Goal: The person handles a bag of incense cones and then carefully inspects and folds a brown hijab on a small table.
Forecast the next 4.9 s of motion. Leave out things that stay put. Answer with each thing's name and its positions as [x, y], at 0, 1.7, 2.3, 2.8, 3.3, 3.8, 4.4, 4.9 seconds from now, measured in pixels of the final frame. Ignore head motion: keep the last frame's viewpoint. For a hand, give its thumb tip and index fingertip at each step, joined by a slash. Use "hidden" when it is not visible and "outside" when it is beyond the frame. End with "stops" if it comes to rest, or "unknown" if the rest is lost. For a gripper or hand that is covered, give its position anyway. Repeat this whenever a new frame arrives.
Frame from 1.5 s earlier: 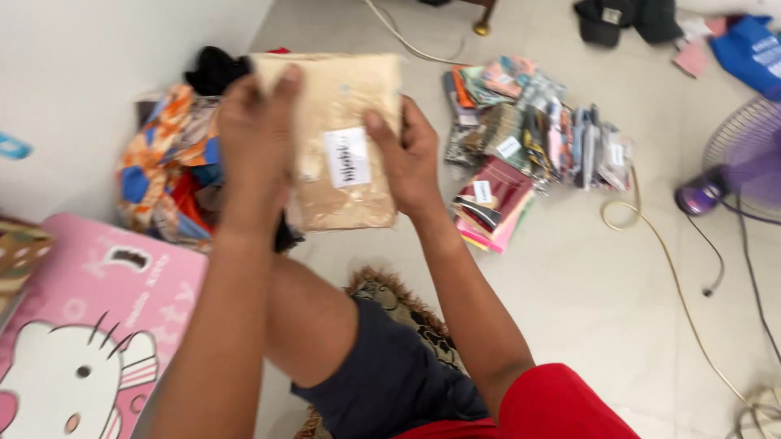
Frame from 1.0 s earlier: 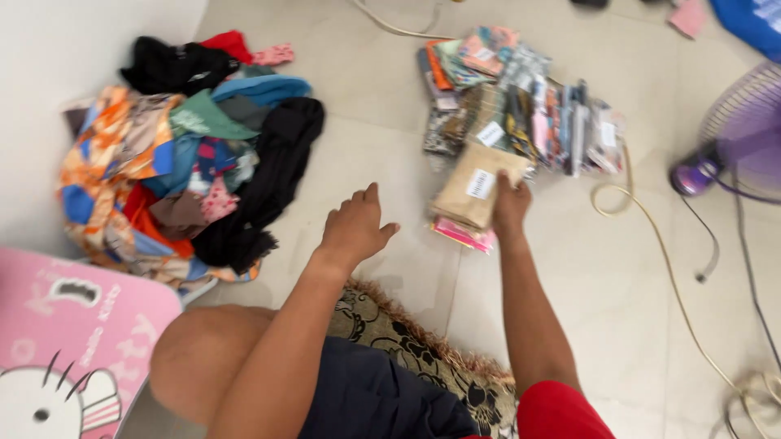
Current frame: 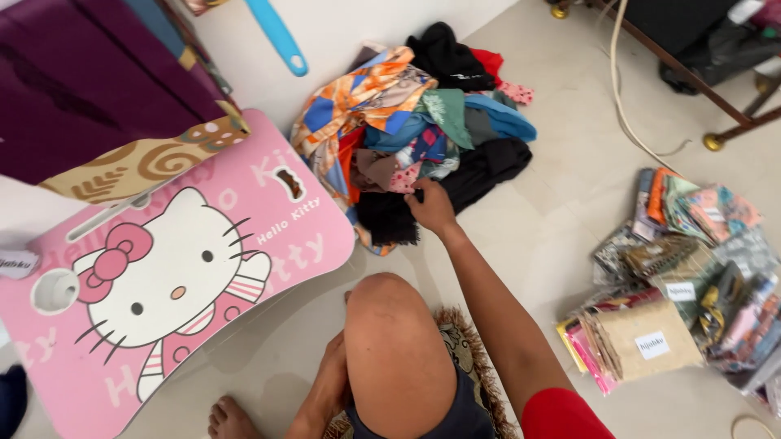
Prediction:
brown hijab: [378, 168] hidden outside outside outside [7, 436] [11, 415] outside
left hand: [360, 333]/[377, 333] outside outside [33, 306]/[34, 302] [67, 299]/[62, 282] outside outside [25, 341]/[19, 361]

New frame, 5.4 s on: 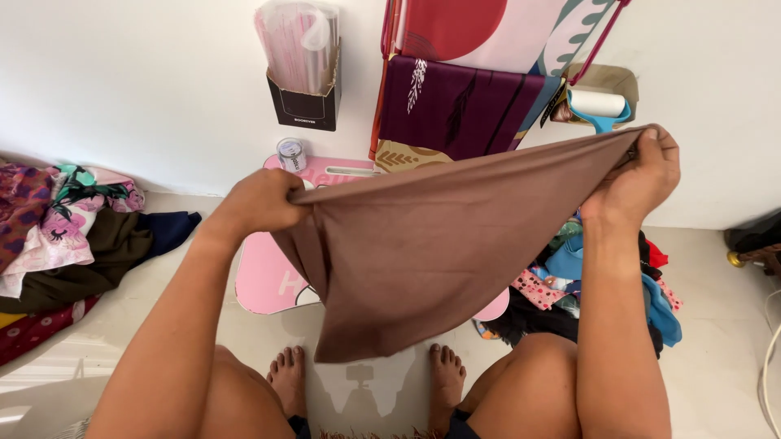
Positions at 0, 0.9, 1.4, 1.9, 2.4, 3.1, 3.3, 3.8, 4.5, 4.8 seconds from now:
brown hijab: [421, 244] [417, 266] [435, 245] [369, 300] [387, 302] [390, 288] [389, 289] [389, 292] [387, 310] [386, 311]
left hand: [289, 212]/[290, 211] [358, 267]/[340, 273] [276, 208]/[287, 196] [264, 186]/[280, 169] [373, 195]/[375, 176] [379, 217]/[367, 213] [371, 222]/[358, 221] [380, 233]/[368, 230] [387, 212]/[382, 201] [399, 231]/[393, 213]
right hand: [654, 137]/[649, 127] [496, 193]/[506, 186] [668, 160]/[653, 169] [575, 433]/[564, 421] [429, 240]/[411, 215] [426, 213]/[427, 200] [423, 210]/[424, 199] [419, 203]/[422, 200] [413, 213]/[417, 201] [406, 219]/[408, 208]

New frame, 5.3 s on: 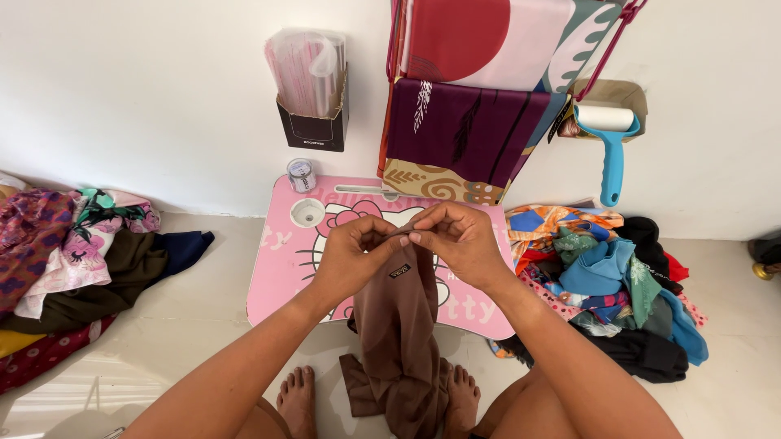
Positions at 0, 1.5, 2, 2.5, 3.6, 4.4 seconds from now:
brown hijab: [398, 329] [401, 330] [401, 330] [400, 330] [404, 330] [414, 318]
left hand: [405, 243]/[399, 238] [405, 244]/[407, 240] [405, 245]/[407, 240] [413, 254]/[409, 247] [412, 253]/[410, 259] [408, 266]/[401, 281]
right hand: [411, 238]/[417, 228] [410, 243]/[405, 224] [414, 242]/[418, 231] [415, 237]/[417, 227] [422, 237]/[422, 224] [471, 196]/[474, 187]

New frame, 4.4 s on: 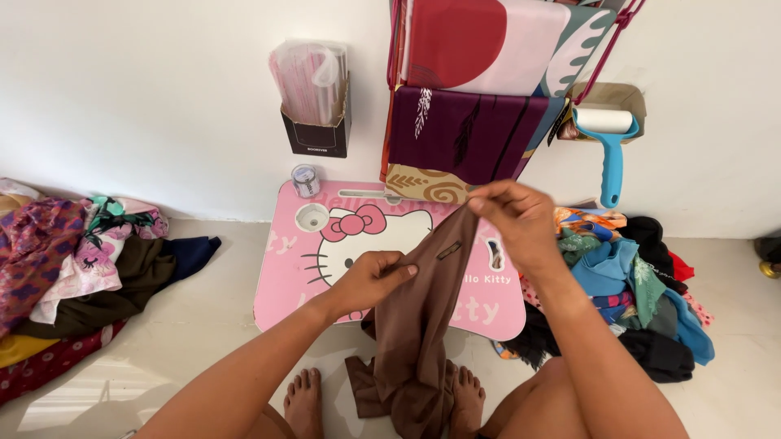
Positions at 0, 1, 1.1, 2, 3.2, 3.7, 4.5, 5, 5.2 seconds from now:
brown hijab: [415, 323] [423, 338] [420, 337] [483, 289] [416, 266] [391, 286] [395, 325] stops
left hand: [409, 271]/[402, 287] [422, 247]/[434, 248] [413, 251]/[431, 251] [329, 259]/[340, 252] [165, 215]/[139, 220] [207, 215]/[197, 198] [417, 250]/[417, 243] [414, 252]/[413, 253] [407, 249]/[406, 250]
right hand: [469, 202]/[471, 193] [442, 229]/[443, 225] [438, 232]/[439, 228] outside outside [568, 176]/[574, 169] [416, 234]/[416, 227] [415, 237]/[416, 232] [408, 250]/[407, 221]

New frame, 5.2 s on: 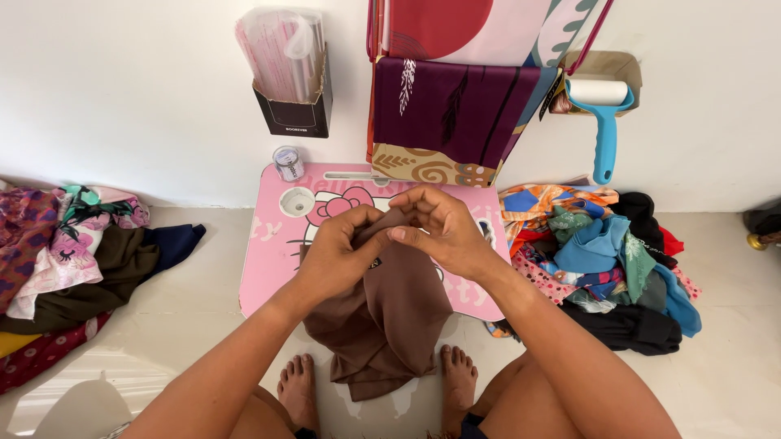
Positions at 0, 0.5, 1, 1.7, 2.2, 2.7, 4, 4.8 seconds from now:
brown hijab: [383, 307] [381, 310] [362, 292] [359, 265] [383, 294] [385, 306] [376, 279] [392, 288]
left hand: [392, 233]/[392, 233] [383, 229]/[385, 229] [295, 176]/[298, 171] [201, 162]/[203, 160] [402, 282]/[369, 225] [376, 228]/[388, 214] [358, 233]/[355, 193] [394, 247]/[384, 219]
right hand: [393, 233]/[392, 204] [390, 242]/[393, 234] [392, 295]/[403, 287] [436, 208]/[441, 209] [430, 223]/[425, 226] [410, 239]/[406, 235] [436, 232]/[426, 221] [437, 233]/[437, 219]

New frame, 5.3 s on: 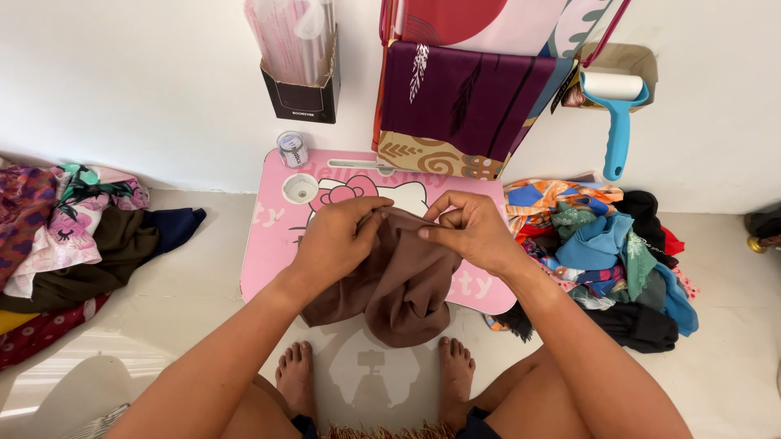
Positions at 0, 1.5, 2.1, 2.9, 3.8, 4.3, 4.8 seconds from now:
brown hijab: [390, 278] [391, 288] [390, 291] [391, 292] [379, 270] [363, 263] [367, 266]
left hand: [373, 219]/[388, 207] [384, 223]/[393, 211] [386, 228]/[393, 213] [387, 222]/[395, 213] [380, 169]/[393, 166] [339, 170]/[352, 165] [342, 177]/[352, 170]
right hand: [426, 235]/[430, 221] [404, 248]/[410, 231] [398, 250]/[403, 230] [403, 250]/[405, 245] [394, 221]/[407, 219] [364, 255]/[377, 242] [396, 235]/[405, 227]

